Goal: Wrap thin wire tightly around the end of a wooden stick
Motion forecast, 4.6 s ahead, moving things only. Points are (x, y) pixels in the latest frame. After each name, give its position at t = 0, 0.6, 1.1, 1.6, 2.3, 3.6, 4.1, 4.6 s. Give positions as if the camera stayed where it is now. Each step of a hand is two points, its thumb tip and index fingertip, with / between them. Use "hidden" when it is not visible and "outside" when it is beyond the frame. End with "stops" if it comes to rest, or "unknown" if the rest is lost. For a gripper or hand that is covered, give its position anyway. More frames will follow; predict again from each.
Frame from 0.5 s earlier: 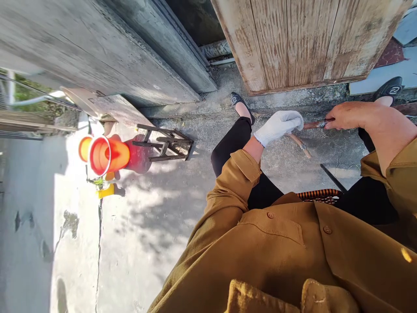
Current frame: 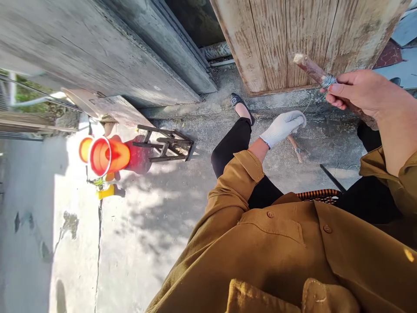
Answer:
thick wooden stick with wire coil: (336, 90) (320, 138) (339, 86) (337, 80) (328, 119) (322, 124) (330, 114) (332, 98)
thin metal wire: (314, 102) (312, 135) (320, 97) (318, 99) (315, 124) (315, 123) (320, 118) (313, 106)
left hand: (304, 118)/(303, 126) (304, 128)/(302, 132) (313, 113)/(313, 119) (309, 118)/(311, 127) (310, 119)/(307, 125) (304, 124)/(305, 127) (312, 131)/(309, 137) (308, 121)/(308, 129)
right hand: (321, 94)/(326, 102) (320, 141)/(329, 142) (324, 89)/(328, 98) (329, 87)/(334, 95) (324, 127)/(329, 129) (318, 133)/(324, 133) (327, 119)/(336, 119) (320, 101)/(326, 110)

